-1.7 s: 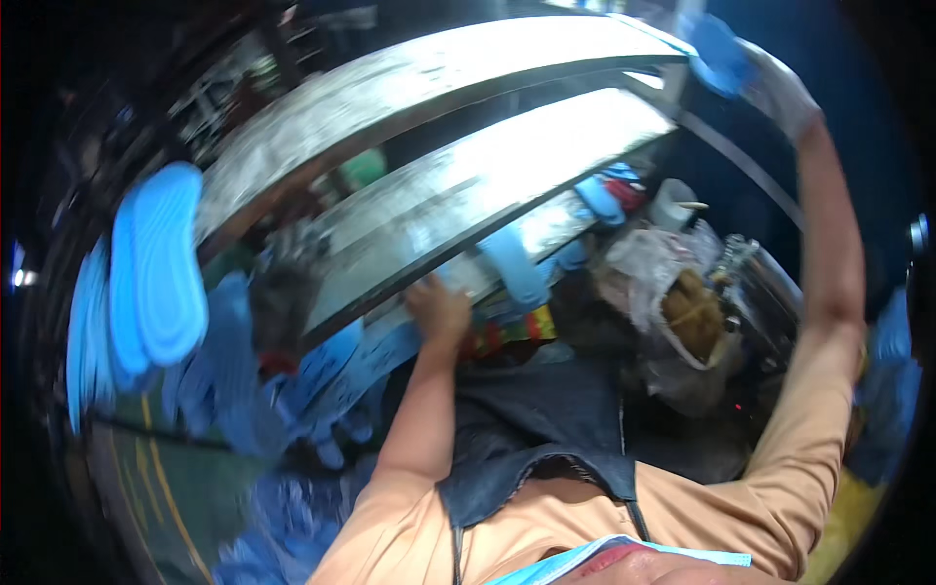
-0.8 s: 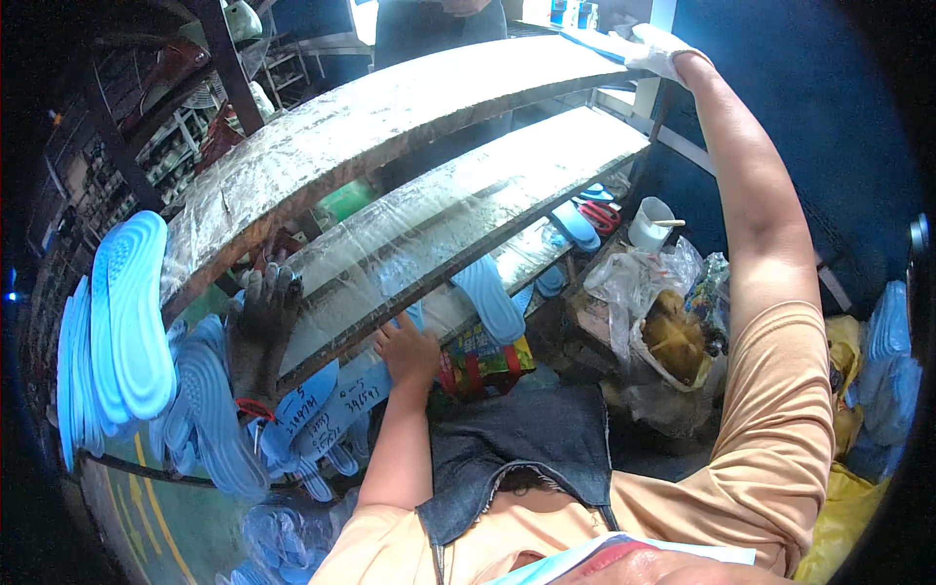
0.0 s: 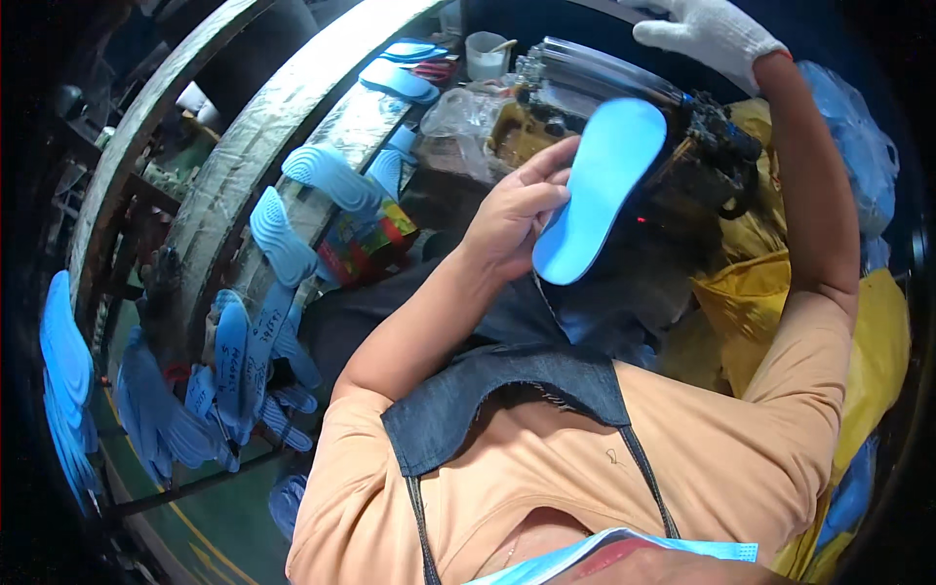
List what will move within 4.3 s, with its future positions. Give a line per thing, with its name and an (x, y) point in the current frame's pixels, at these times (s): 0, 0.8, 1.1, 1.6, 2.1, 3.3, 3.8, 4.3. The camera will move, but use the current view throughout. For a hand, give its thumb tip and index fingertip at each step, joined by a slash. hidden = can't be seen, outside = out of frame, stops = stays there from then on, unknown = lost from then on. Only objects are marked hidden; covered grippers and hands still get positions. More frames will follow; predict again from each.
blue foam insole: (600, 187) (619, 101) outside outside outside hidden hidden hidden
blue foam insole: (331, 175) (331, 175) (331, 175) (324, 173) (310, 177) (571, 99) outside outside
left hand: (568, 199)/(586, 147) (359, 173)/(323, 167) (360, 165)/(321, 159) (345, 167)/(307, 161) (330, 179)/(299, 166) (322, 210)/(297, 208) (288, 236)/(267, 229) (284, 235)/(260, 229)
right hand: (646, 33)/(639, 3) (603, 58)/(599, 60) outside outside outside (584, 55)/(580, 62) outside outside

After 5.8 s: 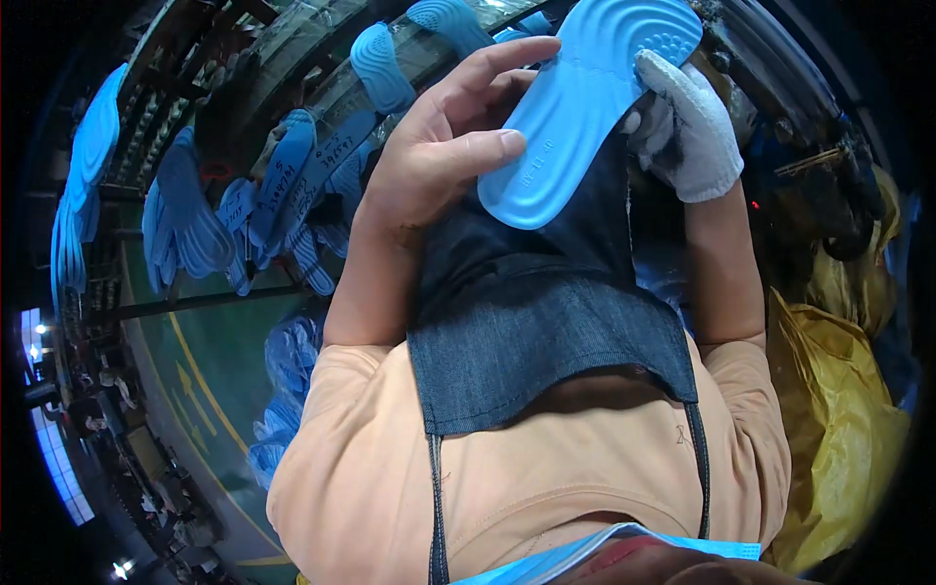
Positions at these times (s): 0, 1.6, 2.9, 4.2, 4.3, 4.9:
blue foam insole: (582, 99) (774, 13) outside stops
blue foam insole: (450, 20) (450, 20) (435, 21) (762, 60) (760, 54) hidden
blue foam insole: (380, 67) (380, 67) (380, 67) (380, 67) (380, 67) (350, 61)
left hand: (529, 149)/(550, 47) (484, 22)/(442, 12) (472, 29)/(439, 8) (461, 36)/(430, 26) (416, 50)/(380, 41) (377, 70)/(357, 58)
right hand: (650, 60)/(632, 65) (783, 3)/(778, 2) unknown

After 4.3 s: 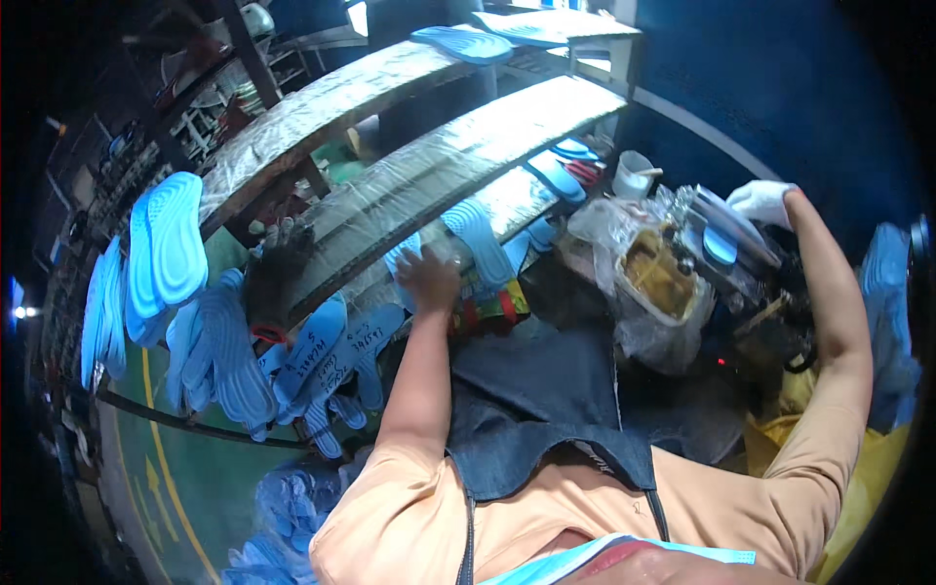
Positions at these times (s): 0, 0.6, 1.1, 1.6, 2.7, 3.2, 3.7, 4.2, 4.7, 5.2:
blue foam insole: (720, 243) (477, 44) (475, 29) (491, 41) (491, 41) (491, 41) (491, 41) (491, 41) hidden hidden
blue foam insole: (404, 256) (387, 257) (394, 256) (401, 256) (699, 251) (695, 112) (344, 95) (352, 97) stops
blue foam insole: (480, 241) (480, 241) (480, 241) (480, 241) (480, 241) (480, 241) (466, 232) (458, 243) (654, 293) (706, 269)
left hand: (451, 261)/(422, 247) (416, 272)/(398, 255) (412, 267)/(395, 250) (421, 270)/(411, 250) (519, 253)/(492, 229) (495, 257)/(473, 234) (488, 259)/(468, 235) (486, 257)/(476, 232) (621, 323)/(653, 271) (633, 282)/(631, 276)
right hand: (732, 216)/(728, 216) (469, 4)/(471, 10) (449, 22)/(452, 14) (501, 94)/(474, 27) (735, 213)/(726, 213) (717, 93)/(709, 94) (343, 63)/(348, 60) (405, 21)/(410, 25) (750, 144)/(740, 128) (747, 195)/(739, 190)

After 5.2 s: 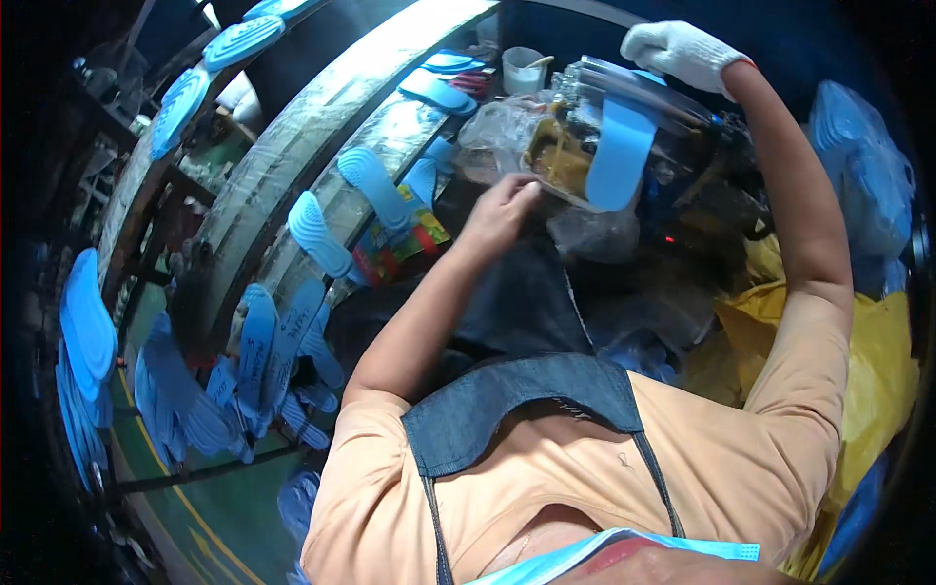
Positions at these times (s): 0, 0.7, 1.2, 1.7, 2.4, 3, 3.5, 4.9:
blue foam insole: (620, 152) (594, 43) (114, 228) (140, 180) stops
blue foam insole: (317, 234) (306, 239) hidden hidden (567, 202) (618, 133) (599, 19) hidden
blue foam insole: (374, 186) (374, 186) (374, 186) (374, 186) (374, 186) (374, 186) (362, 172) (415, 168)
left hand: (535, 187)/(534, 182) (323, 243)/(309, 242) (305, 260)/(296, 253) (322, 247)/(302, 237) (534, 190)/(584, 167) (455, 183)/(436, 171) (396, 191)/(367, 176) (389, 173)/(415, 143)
right hand: (649, 59)/(638, 57) (605, 9)/(589, 9) (83, 177)/(98, 179) (134, 122)/(143, 112) outside (635, 82)/(628, 87) outside outside

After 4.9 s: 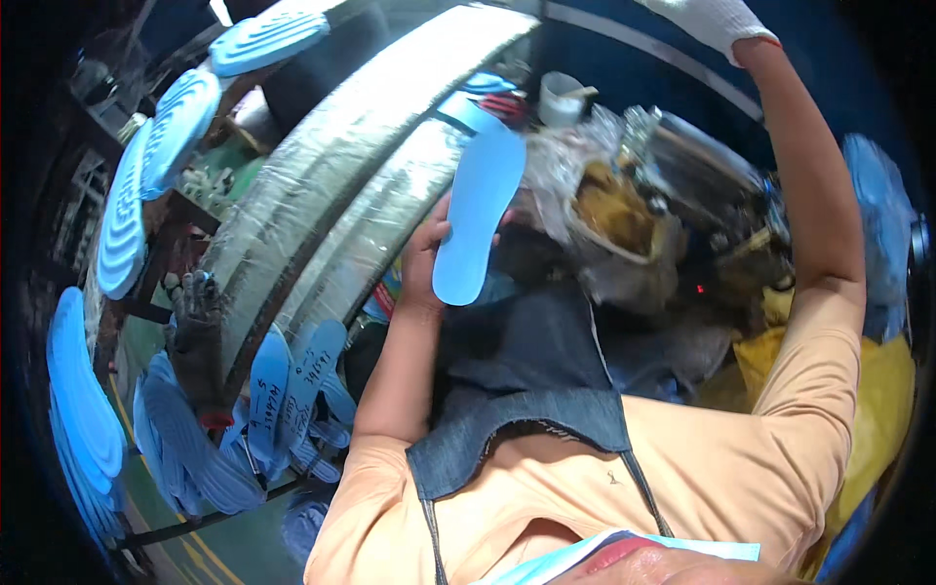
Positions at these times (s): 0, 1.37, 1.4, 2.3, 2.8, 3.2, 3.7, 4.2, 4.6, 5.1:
blue foam insole: (477, 214) (673, 43) (656, 19) outside hidden hidden hidden hidden hidden hidden
left hand: (456, 226)/(479, 185) (519, 247)/(528, 242) (518, 247)/(527, 242) (500, 224)/(510, 222) (565, 248)/(572, 242) (677, 335)/(682, 332) (724, 402)/(726, 402) (721, 405)/(722, 403) stops
right hand: outside (692, 36)/(677, 29) (674, 10)/(660, 6) outside unknown

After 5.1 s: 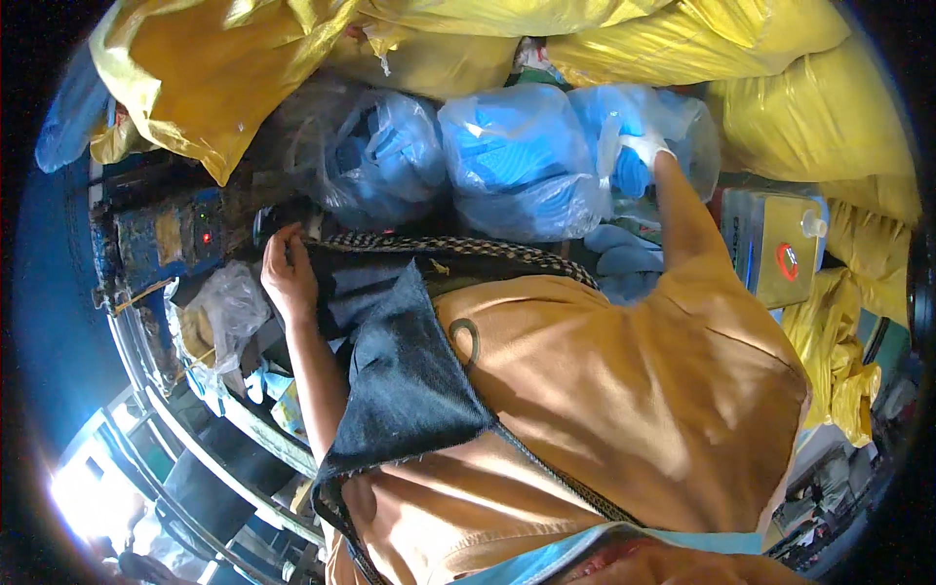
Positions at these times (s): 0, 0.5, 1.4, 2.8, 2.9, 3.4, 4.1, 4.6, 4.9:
stack of blue insoles: (629, 154) (620, 164) (220, 354) (267, 419) (253, 413) (251, 433) (237, 415) (280, 431) (274, 434)
small stack of blue insoles: hidden hidden (381, 262) (333, 377) (328, 364) (313, 395) (298, 392) (291, 404) hidden
left hand: (291, 240)/(293, 232) (290, 273)/(286, 258) (265, 372)/(243, 351) (210, 448)/(211, 402) (285, 468)/(228, 420) (277, 468)/(226, 435) (260, 417)/(233, 381) (279, 455)/(239, 389) (290, 449)/(237, 400)
right hand: (618, 138)/(632, 126) (653, 204)/(605, 134) (366, 267)/(372, 216) (277, 367)/(274, 352) (253, 342)/(261, 341) (261, 380)/(227, 366) (327, 401)/(252, 374) (327, 408)/(235, 392) (324, 413)/(239, 411)

